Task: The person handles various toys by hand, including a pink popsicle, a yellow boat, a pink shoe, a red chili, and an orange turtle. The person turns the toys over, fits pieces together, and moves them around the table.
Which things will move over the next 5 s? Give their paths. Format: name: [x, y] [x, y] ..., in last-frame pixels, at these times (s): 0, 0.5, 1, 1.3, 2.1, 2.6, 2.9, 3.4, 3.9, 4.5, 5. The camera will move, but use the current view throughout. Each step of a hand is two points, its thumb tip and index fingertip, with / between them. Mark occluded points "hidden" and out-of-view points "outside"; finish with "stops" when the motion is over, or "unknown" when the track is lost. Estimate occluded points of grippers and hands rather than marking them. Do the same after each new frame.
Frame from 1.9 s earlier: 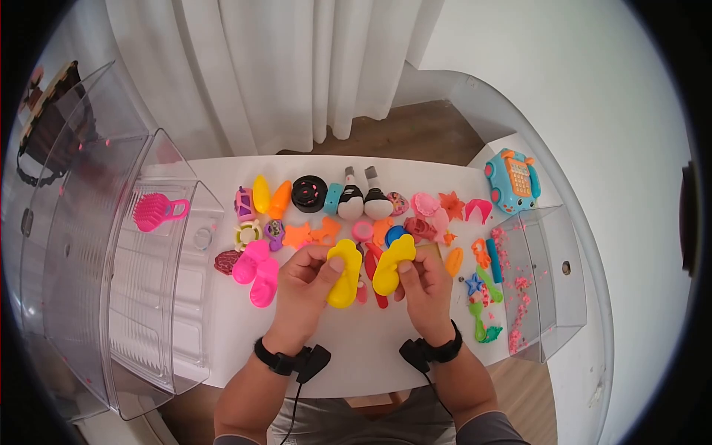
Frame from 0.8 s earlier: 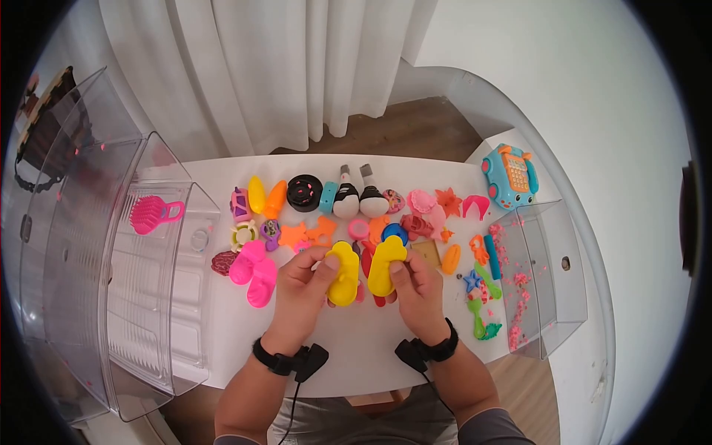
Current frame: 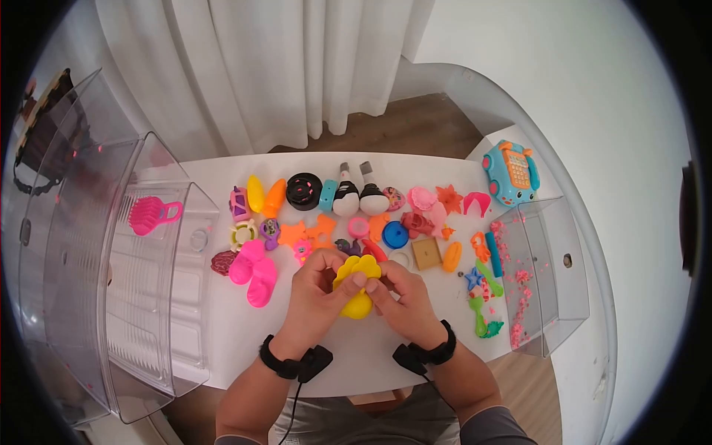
yellow toy shoe: [350, 287] [344, 277] [351, 287] [345, 277] [359, 291] [348, 275] [348, 277] [360, 291] [353, 284] [341, 271] [356, 286]
yellow toy shoe: [362, 284] [367, 277] [361, 285] [380, 270] [364, 289] [379, 272] [372, 277] [367, 288] [379, 282] [376, 281] [372, 283]
left hand: [361, 275]/[350, 266] [340, 259]/[338, 259] [362, 273]/[355, 266] [344, 263]/[343, 262] [364, 276]/[353, 272] [342, 261]/[342, 260] [337, 260]/[339, 260] [362, 274]/[356, 270] [352, 270]/[348, 264] [350, 270]/[356, 244] [346, 265]/[379, 268]
right hand: [367, 284]/[367, 276] [376, 275]/[374, 267] [365, 288]/[361, 280] [384, 271]/[381, 267] [363, 292]/[362, 281] [385, 268]/[379, 265] [380, 274]/[373, 269] [375, 280]/[367, 276] [384, 270]/[379, 265] [386, 271]/[376, 269] [377, 282]/[376, 269]

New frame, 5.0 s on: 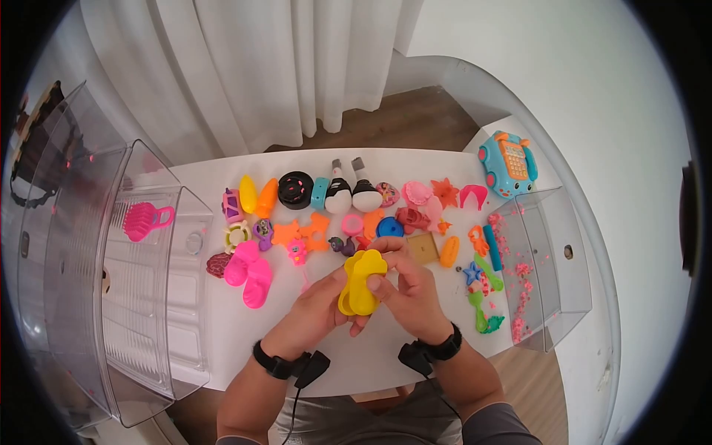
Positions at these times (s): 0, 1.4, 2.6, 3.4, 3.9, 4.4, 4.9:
yellow toy shoe: [349, 285] [344, 263] [352, 262] [356, 274] [341, 258] stops
yellow toy shoe: [365, 281] [360, 266] [364, 258] [372, 279] [357, 263] stops
left hand: [338, 264]/[373, 266] [349, 273]/[347, 235] [363, 285]/[354, 255] [356, 297]/[355, 289] [349, 280]/[343, 275] [349, 286]/[342, 279] [351, 288]/[346, 281]
right hand: [370, 280]/[370, 267] [350, 299]/[353, 257] [367, 281]/[373, 259] [375, 280]/[371, 264] [355, 303]/[367, 248] [354, 304]/[362, 263] [352, 308]/[361, 263]

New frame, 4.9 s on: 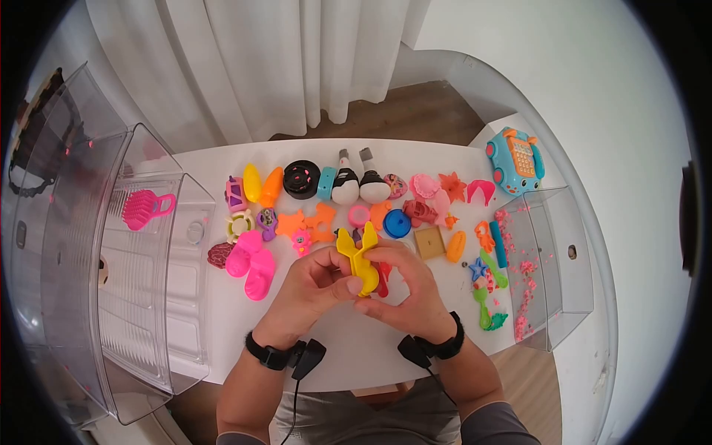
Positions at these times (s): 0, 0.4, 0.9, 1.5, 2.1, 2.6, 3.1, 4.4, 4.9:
yellow toy shoe: [366, 260] [368, 263] [368, 262] [369, 261] [367, 259] [383, 244] [371, 264] [375, 253] [368, 271]
left hand: [359, 282]/[353, 274] [360, 280]/[358, 272] [353, 273]/[356, 264] [350, 270]/[356, 257] [351, 271]/[357, 253] [351, 263]/[345, 258] [362, 273]/[358, 267] [362, 284]/[353, 259] [365, 302]/[369, 253]
right hand: [359, 302]/[369, 256] [359, 303]/[370, 259] [360, 305]/[372, 259] [360, 304]/[373, 257] [361, 303]/[374, 256] [373, 277]/[393, 245] [368, 294]/[375, 255] [407, 263]/[380, 260] [390, 266]/[370, 281]

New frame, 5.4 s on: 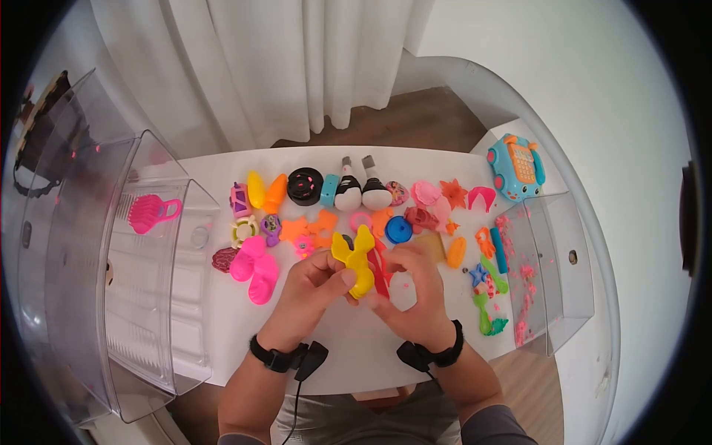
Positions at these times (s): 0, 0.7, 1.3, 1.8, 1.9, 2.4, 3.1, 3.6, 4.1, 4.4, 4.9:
yellow toy shoe: [345, 259] [346, 261] [347, 260] [358, 260] [361, 265] [366, 272] [368, 275] [366, 277] [359, 278] [357, 278] [352, 257]
yellow toy shoe: [360, 263] [361, 267] [366, 257] [376, 261] [380, 256] [374, 272] [373, 274] [371, 276] [369, 281] [367, 281] [366, 262]
left hand: [354, 274]/[357, 268] [358, 277]/[354, 275] [368, 282]/[348, 281] [365, 279]/[350, 275] [356, 272]/[350, 269] [346, 262]/[373, 265] [343, 277]/[382, 272] [341, 284]/[378, 275] [340, 295]/[380, 271] [342, 297]/[380, 270] [367, 281]/[350, 269]
right hand: [370, 291]/[383, 262] [361, 304]/[367, 270] [360, 302]/[362, 264] [361, 301]/[370, 263] [360, 300]/[373, 260] [363, 312]/[381, 262] [365, 315]/[382, 258] [363, 319]/[380, 258] [363, 324]/[376, 263] [364, 325]/[372, 263] [360, 303]/[379, 243]

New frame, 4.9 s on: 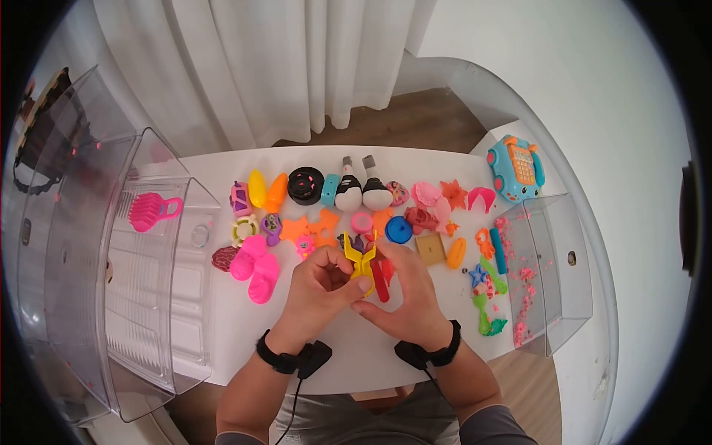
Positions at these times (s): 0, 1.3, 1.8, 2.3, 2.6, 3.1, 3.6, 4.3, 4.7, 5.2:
yellow toy shoe: [353, 257] [354, 257] [355, 263] [355, 261] [352, 264] [354, 267] [368, 267] [345, 250] [366, 273] [411, 265]
yellow toy shoe: [367, 261] [382, 261] [372, 266] [374, 267] [370, 272] [369, 270] [386, 273] [440, 253] [435, 259] [449, 263]
left hand: [367, 280]/[351, 268] [347, 260]/[350, 247] [341, 259]/[357, 252] [352, 280]/[366, 265] [353, 286]/[370, 256] [352, 278]/[372, 255] [368, 284]/[362, 275] [345, 254]/[339, 257] [348, 257]/[354, 267] [331, 249]/[342, 262]
right hand: [361, 303]/[380, 242] [362, 292]/[382, 247] [361, 304]/[375, 258] [360, 309]/[377, 259] [359, 316]/[372, 262] [359, 312]/[373, 257] [389, 274]/[400, 240] [435, 244]/[439, 242] [421, 248]/[428, 236] [425, 245]/[426, 243]

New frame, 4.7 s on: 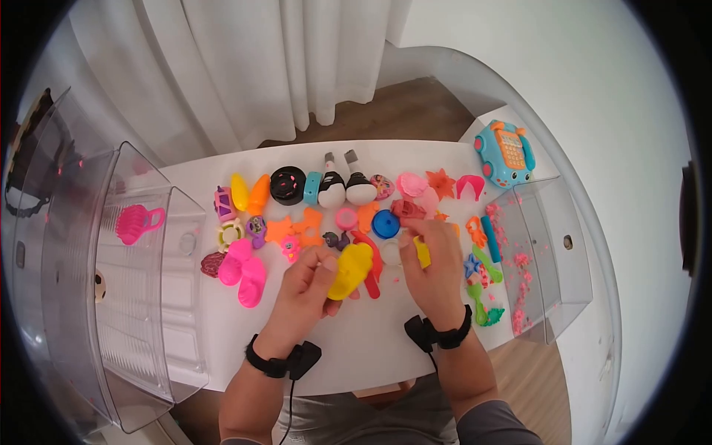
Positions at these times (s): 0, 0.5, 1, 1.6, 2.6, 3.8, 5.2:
yellow toy shoe: [350, 271] [398, 260] [407, 266] stops
yellow toy shoe: [423, 253] [438, 255] stops
pink toy shoe: [253, 283] [253, 283] [253, 283] [253, 283] hidden [262, 279] [326, 283]
pink toy shoe: [234, 263] [234, 263] [234, 263] [234, 263] [234, 263] hidden [294, 305]
left hand: [331, 256]/[338, 266] [313, 249]/[326, 261] [254, 238]/[269, 246] [295, 259]/[280, 243] [267, 250]/[258, 237] [274, 288]/[249, 255] [290, 247]/[317, 238]
right hand: [407, 241]/[413, 228] [411, 239]/[412, 236] [429, 228]/[432, 224] [422, 230]/[425, 227] [369, 257]/[370, 250] [369, 247]/[371, 241] [322, 311]/[327, 255]

